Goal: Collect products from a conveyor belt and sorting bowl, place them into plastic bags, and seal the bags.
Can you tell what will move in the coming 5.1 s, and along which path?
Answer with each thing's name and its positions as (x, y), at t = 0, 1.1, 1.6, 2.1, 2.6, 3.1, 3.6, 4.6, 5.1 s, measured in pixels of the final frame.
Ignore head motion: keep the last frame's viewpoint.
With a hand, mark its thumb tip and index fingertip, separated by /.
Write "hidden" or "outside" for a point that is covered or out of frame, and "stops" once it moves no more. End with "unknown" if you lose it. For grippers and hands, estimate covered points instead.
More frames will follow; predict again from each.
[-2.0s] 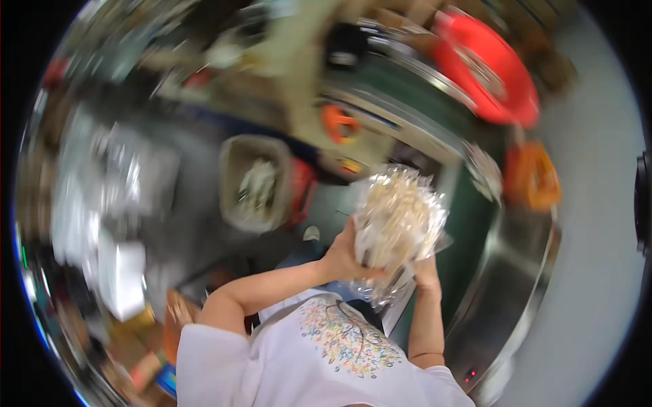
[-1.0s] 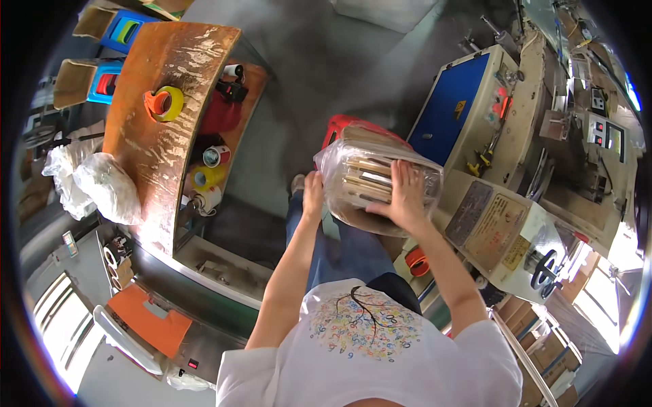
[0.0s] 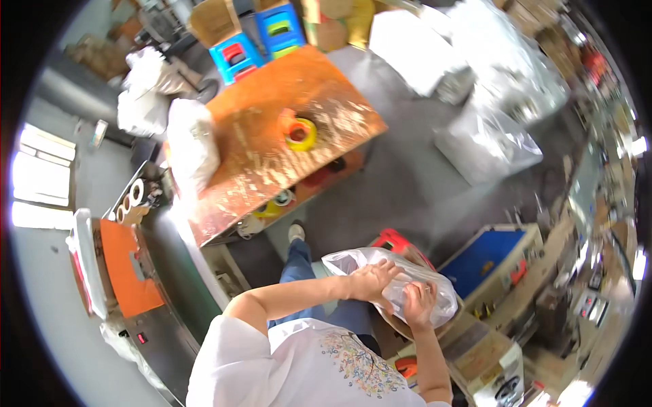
clear plastic bag of cutlery packets: (392, 285) (263, 120) (290, 138) (281, 129) (268, 133) (292, 126) (311, 126) (275, 138) (265, 124)
orange tape dispenser with yellow tape: (298, 132) (352, 91) (224, 115) (313, 77) (365, 126) (338, 117) stops
left hand: (396, 291)/(396, 278) (264, 128)/(263, 124) (290, 124)/(297, 129) (272, 128)/(280, 127) (259, 135)/(266, 139) (290, 135)/(273, 124) (261, 135)/(242, 111) (258, 167)/(272, 159) (246, 188)/(245, 192)
right hand: (405, 292)/(406, 292) (350, 89)/(353, 91) (215, 117)/(224, 120) (320, 75)/(326, 76) (357, 140)/(367, 131) (294, 122)/(309, 122) (370, 141)/(373, 138) (270, 103)/(283, 124) (261, 86)/(262, 85)

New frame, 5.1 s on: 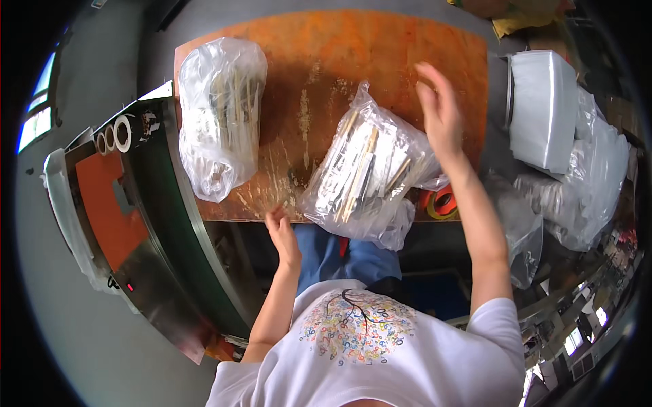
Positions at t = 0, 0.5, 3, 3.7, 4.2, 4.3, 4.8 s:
clear plastic bag of cutlery packets: (367, 171) (379, 163) (278, 156) (349, 159) (370, 160) (377, 166) (505, 275)
left hand: (293, 209)/(288, 200) (370, 208)/(350, 156) (353, 147)/(311, 139) (302, 162)/(299, 134) (344, 174)/(340, 158) (349, 181)/(355, 164) (506, 304)/(508, 262)
right hand: (401, 95)/(401, 80) (369, 159)/(384, 126) (529, 252)/(530, 251) (355, 165)/(397, 121) (404, 133)/(405, 128) (417, 138)/(411, 134) (516, 283)/(510, 267)

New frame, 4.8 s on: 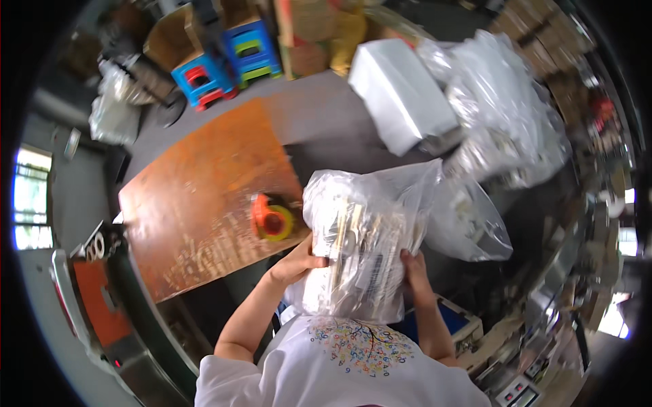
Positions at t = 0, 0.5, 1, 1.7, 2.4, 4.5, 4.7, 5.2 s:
clear plastic bag of cutlery packets: (359, 246) (476, 272) (474, 233) (456, 206) (431, 204) hidden hidden hidden
large clear plastic sack: (467, 219) (467, 219) (445, 229) (450, 218) (454, 219) hidden hidden hidden
left hand: (326, 264)/(338, 230) (472, 269)/(461, 252) (478, 221)/(468, 225) (461, 238)/(454, 222) (437, 229)/(433, 210) (270, 308)/(267, 315) (267, 307)/(264, 314) (264, 308)/(263, 315)
right hand: (402, 249)/(395, 241) (484, 231)/(471, 224) (474, 265)/(473, 274) (490, 222)/(490, 219) (494, 224)/(494, 220) (199, 252)/(199, 244) (198, 246)/(199, 238) (195, 250)/(190, 246)

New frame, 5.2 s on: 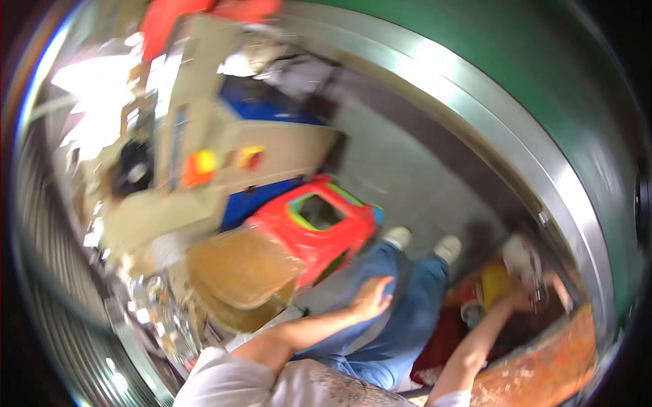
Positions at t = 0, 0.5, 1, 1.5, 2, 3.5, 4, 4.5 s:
orange tape dispenser with yellow tape: (200, 168) (182, 176) (192, 190) stops
lilac thermos bottle: (527, 270) (484, 275) (217, 162) (145, 170) (94, 172) (165, 171) (156, 158) (224, 133)
steel thermos cup lid with lilac interior: (538, 295) (499, 285) (257, 163) (169, 151) (132, 102) (199, 149) stops
left hand: (383, 295)/(382, 277) (225, 179)/(199, 175) (218, 202)/(202, 185) (149, 148)/(137, 157) (92, 173)/(96, 177) (172, 162)/(161, 183) (185, 145)/(177, 166) (213, 118)/(230, 143)
right hand: (526, 280)/(534, 280) (476, 288)/(506, 274) (221, 196)/(214, 129) (98, 196)/(89, 149) (35, 183)/(57, 185) (114, 183)/(118, 167) (140, 160)/(124, 142) (150, 132)/(136, 109)

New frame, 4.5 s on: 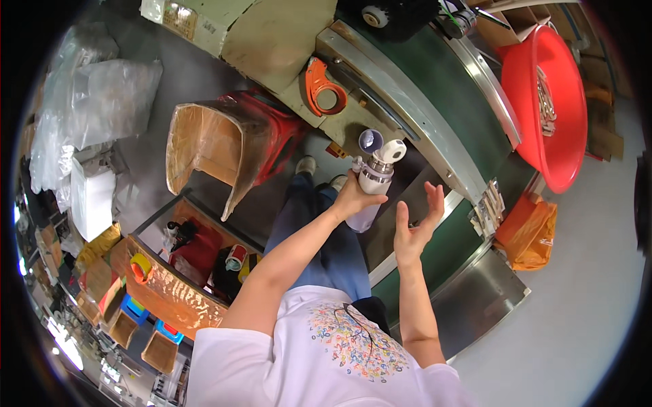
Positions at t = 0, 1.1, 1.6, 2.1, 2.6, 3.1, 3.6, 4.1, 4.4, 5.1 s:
lilac thermos bottle: (371, 185) (391, 195) (395, 190) (394, 186) (382, 176) (399, 184) (404, 192) (397, 191) (401, 192) (413, 192)
left hand: (384, 198)/(362, 167) (404, 189)/(400, 182) (408, 185)/(404, 180) (408, 185)/(381, 176) (395, 191)/(365, 176) (403, 204)/(377, 173) (408, 210)/(385, 181) (410, 195)/(380, 178) (412, 187)/(386, 179) (424, 186)/(396, 183)
right hand: (402, 204)/(441, 186) (424, 222)/(442, 209) (428, 220)/(443, 207) (432, 212)/(445, 199) (422, 204)/(433, 191) (395, 189)/(418, 166) (404, 191)/(425, 174) (427, 202)/(440, 193) (435, 207)/(445, 200) (450, 208)/(445, 199)

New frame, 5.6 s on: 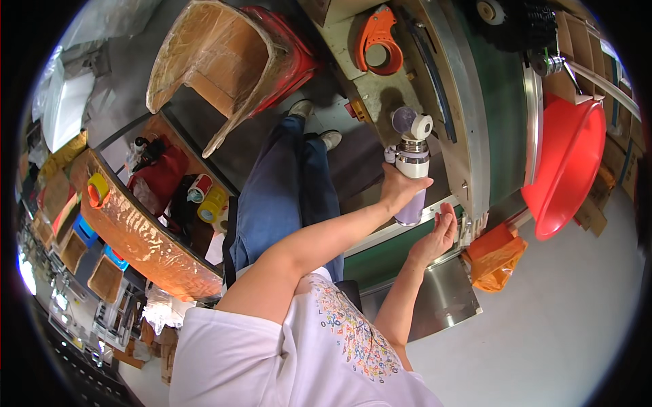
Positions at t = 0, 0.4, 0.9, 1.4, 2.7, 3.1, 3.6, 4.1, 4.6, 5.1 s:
lilac thermos bottle: (412, 178) (406, 161) (409, 207) (343, 269) (228, 227) (235, 233) hidden hidden hidden hidden
left hand: (430, 180)/(397, 164) (417, 182)/(389, 154) (393, 212)/(411, 185) (319, 259)/(347, 252) (215, 214)/(224, 213) (233, 171)/(248, 161) (365, 166)/(364, 146) (507, 159)/(507, 145) (507, 164)/(506, 148) (506, 168)/(508, 153)
right hand: (451, 215)/(449, 205) (456, 207)/(453, 196) (425, 238)/(437, 236) (332, 288)/(342, 282) (219, 214)/(219, 211) (203, 193)/(208, 192) (367, 230)/(362, 223) (534, 156)/(532, 157) (539, 151)/(539, 150) (537, 121)/(538, 122)

